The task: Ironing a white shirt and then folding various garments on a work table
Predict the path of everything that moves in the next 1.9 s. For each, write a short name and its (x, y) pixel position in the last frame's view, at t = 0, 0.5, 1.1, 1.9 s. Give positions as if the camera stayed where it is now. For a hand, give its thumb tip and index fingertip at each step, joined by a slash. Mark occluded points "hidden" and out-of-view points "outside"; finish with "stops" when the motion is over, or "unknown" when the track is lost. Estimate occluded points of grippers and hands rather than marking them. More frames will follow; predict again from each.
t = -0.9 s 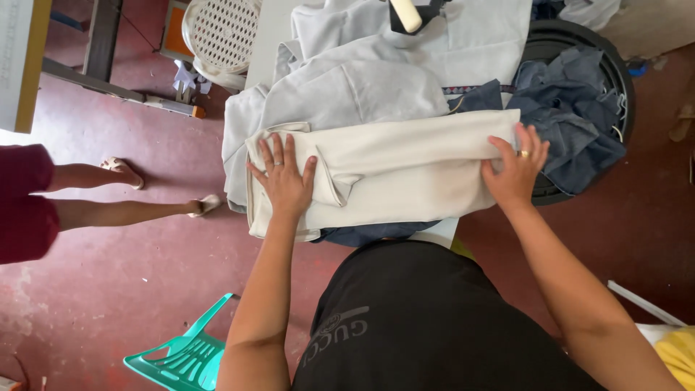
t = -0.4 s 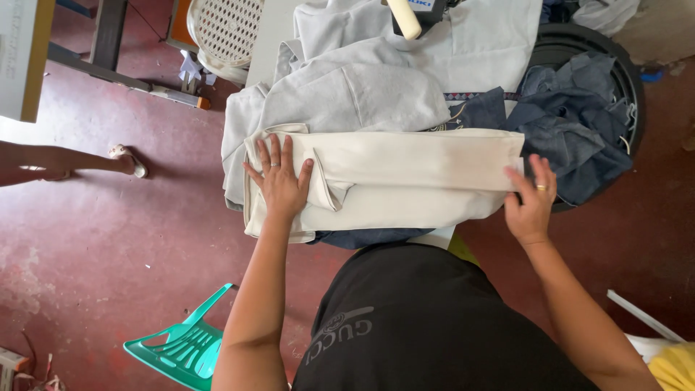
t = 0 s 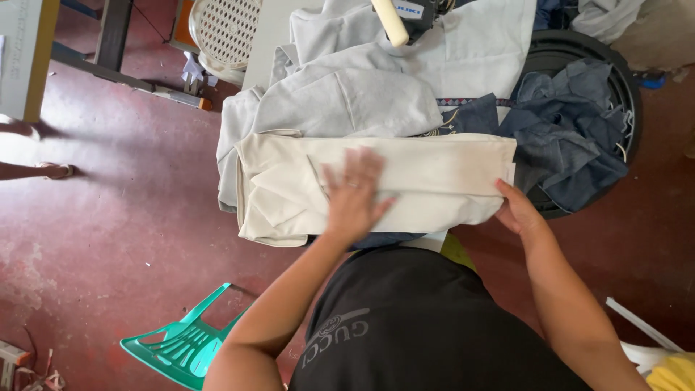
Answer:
cream-white collared shirt: (376, 185) (388, 187) (278, 191) (281, 188)
left hand: (395, 197)/(381, 157) (437, 212)/(429, 169) (208, 170)/(262, 164) (244, 201)/(236, 204)
right hand: (497, 179)/(490, 171) (519, 181)/(548, 157) (268, 224)/(272, 166) (312, 220)/(304, 178)

